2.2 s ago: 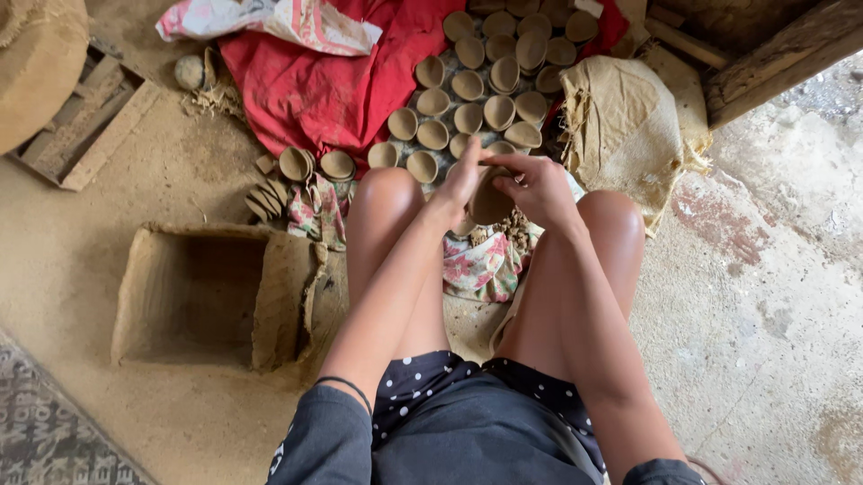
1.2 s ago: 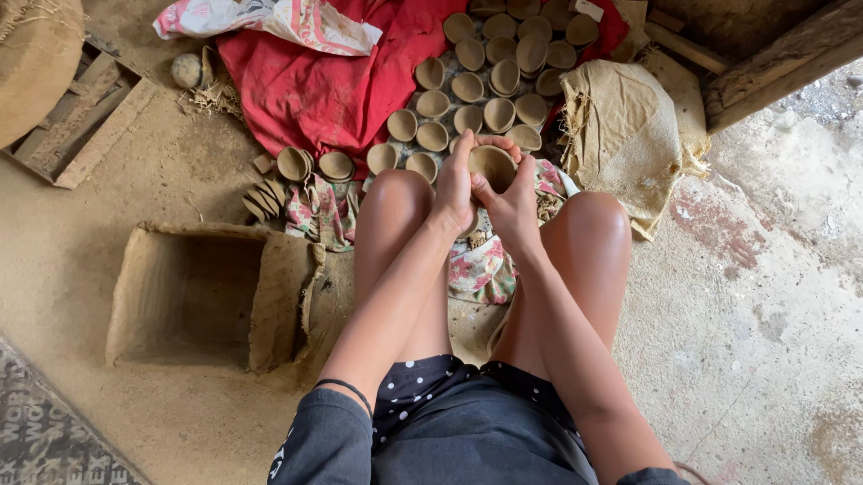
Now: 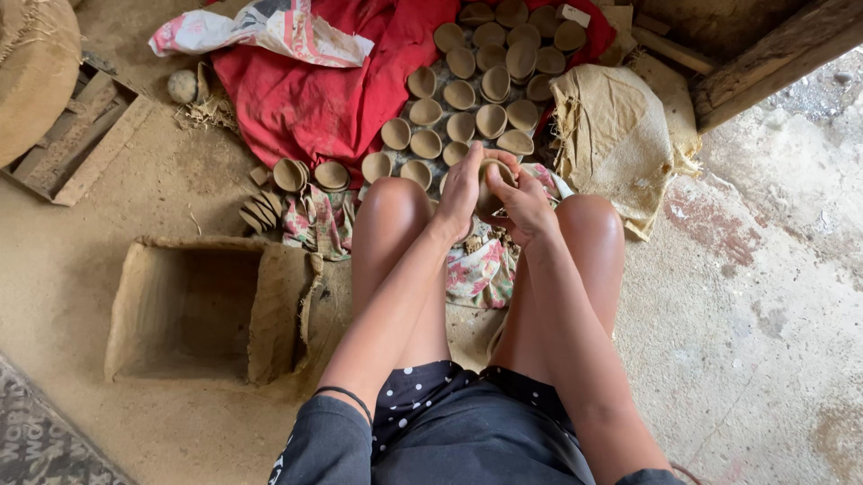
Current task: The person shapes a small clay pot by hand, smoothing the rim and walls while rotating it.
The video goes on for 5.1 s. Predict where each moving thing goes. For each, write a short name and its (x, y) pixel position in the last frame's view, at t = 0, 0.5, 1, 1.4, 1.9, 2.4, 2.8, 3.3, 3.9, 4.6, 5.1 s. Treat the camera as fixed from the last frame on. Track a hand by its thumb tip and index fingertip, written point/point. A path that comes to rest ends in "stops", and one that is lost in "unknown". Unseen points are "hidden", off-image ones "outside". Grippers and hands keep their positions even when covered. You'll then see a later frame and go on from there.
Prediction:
small clay bowl: (494, 186) (494, 171) (484, 172) (491, 170) (501, 173) (494, 171) (486, 169) (485, 168) (485, 164) (486, 183) (467, 155)
left hand: (475, 142)/(510, 162) (468, 133)/(506, 151) (457, 129)/(491, 135) (467, 125)/(508, 130) (484, 132)/(517, 155) (473, 130)/(510, 150) (465, 129)/(501, 146) (464, 129)/(498, 145) (458, 129)/(494, 138) (461, 128)/(499, 146) (434, 122)/(476, 117)
right hand: (490, 172)/(491, 166) (487, 174)/(491, 157) (500, 181)/(511, 167) (509, 157)/(497, 169) (499, 162)/(493, 167) (495, 164)/(489, 162) (487, 187)/(486, 168) (488, 188)/(488, 171) (481, 178)/(496, 170) (496, 174)/(491, 131) (515, 150)/(504, 154)

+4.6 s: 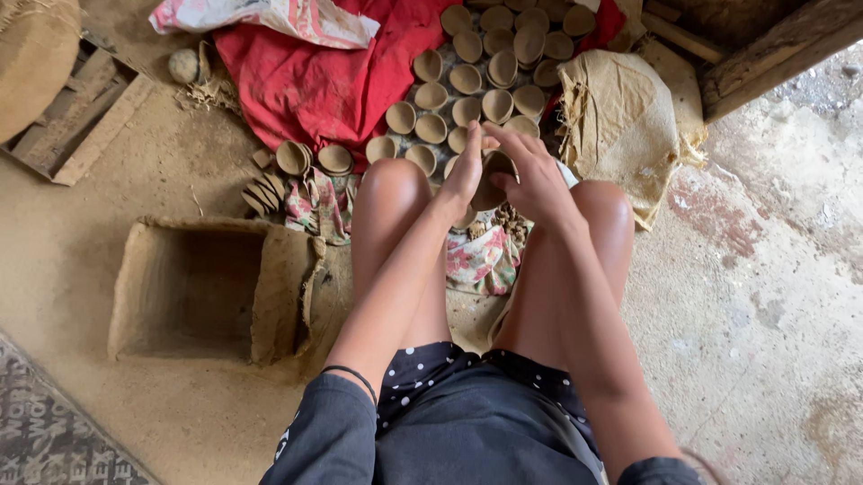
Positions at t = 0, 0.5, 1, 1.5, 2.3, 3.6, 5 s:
small clay bowl: (492, 181) (474, 152) (485, 156) (491, 154) (479, 169) (523, 156) (522, 156)
left hand: (468, 126)/(505, 144) (441, 119)/(483, 115) (456, 123)/(493, 116) (458, 130)/(496, 125) (458, 132)/(496, 138) (507, 157)/(520, 145) (493, 153)/(508, 147)
right hand: (502, 172)/(498, 129) (522, 148)/(510, 152) (494, 148)/(500, 149) (488, 143)/(508, 142) (504, 197)/(481, 176) (546, 132)/(587, 121) (538, 139)/(585, 108)

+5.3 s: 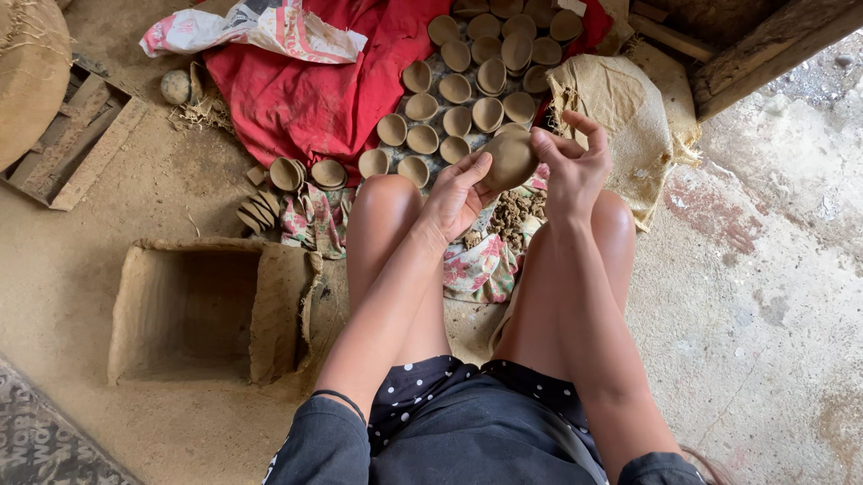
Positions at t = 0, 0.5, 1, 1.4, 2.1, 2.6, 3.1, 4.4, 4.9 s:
small clay bowl: (508, 159) (513, 161) (508, 156) (491, 127) (462, 148) (440, 179) (457, 70) stops
small clay bowl: hidden hidden hidden hidden (263, 438) (263, 438) (212, 443) (432, 188) (486, 178)
left hand: (483, 157)/(494, 150) (480, 158)/(492, 152) (488, 171)/(497, 150) (402, 132)/(391, 99) (302, 398)/(303, 388) outside (343, 439)/(304, 422) (433, 226)/(426, 170) (484, 203)/(488, 190)
right hand: (534, 132)/(568, 111) (544, 136)/(566, 116) (541, 137)/(515, 154) (534, 136)/(536, 129) (514, 147)/(509, 149) (502, 174)/(505, 171) (493, 169)/(510, 170) (439, 211)/(455, 165) (480, 188)/(496, 154)

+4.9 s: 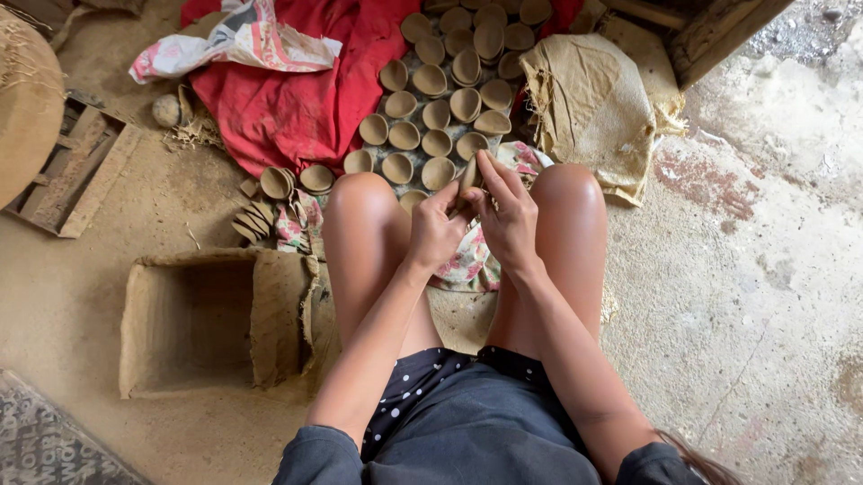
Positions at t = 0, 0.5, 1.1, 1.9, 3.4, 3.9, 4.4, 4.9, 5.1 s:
small clay bowl: (467, 183) (472, 177) (481, 179) (471, 171) (474, 178) (485, 180) (477, 182) (479, 171) (482, 180)
left hand: (475, 202)/(479, 188) (479, 202)/(483, 176) (486, 202)/(486, 171) (483, 193)/(483, 168) (485, 199)/(489, 194) (489, 200)/(490, 192) (485, 201)/(489, 184) (483, 195)/(486, 176) (487, 201)/(489, 175)
right hand: (467, 188)/(481, 152) (486, 169)/(493, 146) (501, 162)/(505, 144) (509, 161)/(502, 152) (492, 173)/(496, 152) (505, 163)/(504, 159) (493, 173)/(501, 157) (483, 179)/(506, 152) (498, 174)/(505, 160)

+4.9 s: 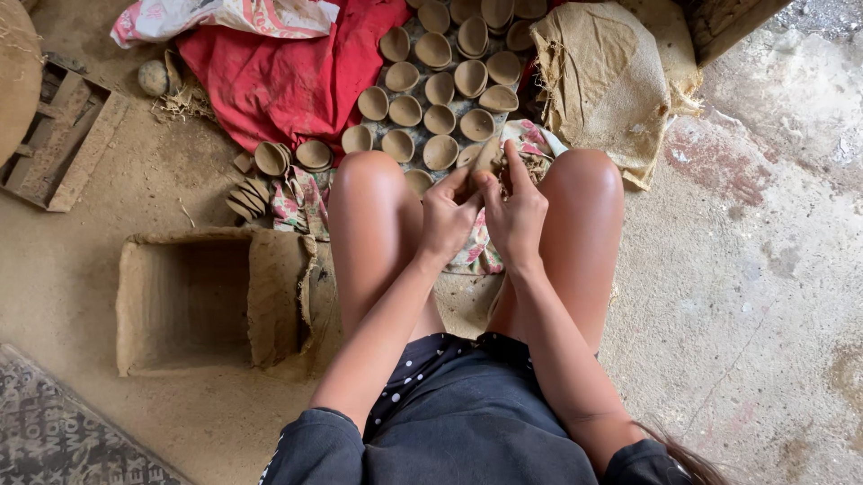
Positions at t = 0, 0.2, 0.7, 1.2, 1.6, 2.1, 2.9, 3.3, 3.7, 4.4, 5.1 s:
small clay bowl: (485, 162) (488, 172) (493, 166) (484, 161) (497, 162) (489, 170) (478, 164) (475, 179) (479, 178) (473, 171) (477, 164)
left hand: (489, 185)/(492, 166) (493, 192)/(495, 165) (492, 191)/(494, 165) (494, 188)/(497, 175) (486, 192)/(500, 170) (460, 168)/(487, 167) (461, 161)/(474, 168) (461, 165)/(475, 165) (466, 170)/(477, 164) (450, 160)/(461, 155) (462, 151)/(478, 149)
right hand: (489, 169)/(513, 141) (504, 163)/(512, 149) (496, 162)/(510, 146) (501, 167)/(510, 146) (510, 156)/(516, 133) (499, 163)/(506, 142) (477, 182)/(498, 142) (482, 179)/(490, 150) (495, 167)/(501, 152) (561, 126)/(550, 108) (485, 154)/(489, 133)

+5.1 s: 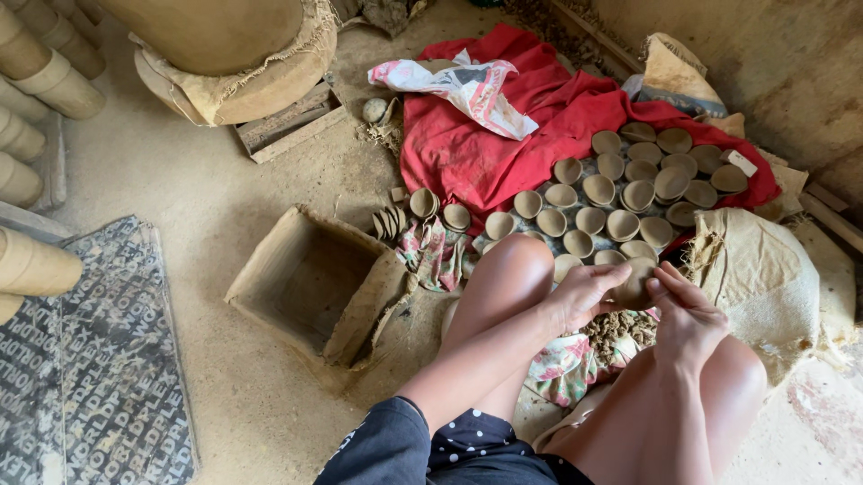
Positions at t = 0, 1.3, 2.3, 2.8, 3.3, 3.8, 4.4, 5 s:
small clay bowl: (635, 284) (648, 286) (645, 280) (650, 277) (654, 278) (656, 281) (650, 294) (649, 285)
right hand: (654, 280)/(665, 265) (659, 279)/(679, 262) (636, 293)/(677, 267) (632, 289)/(691, 269) (645, 285)/(682, 267) (650, 286)/(683, 271) (657, 288)/(678, 269) (670, 284)/(696, 270)

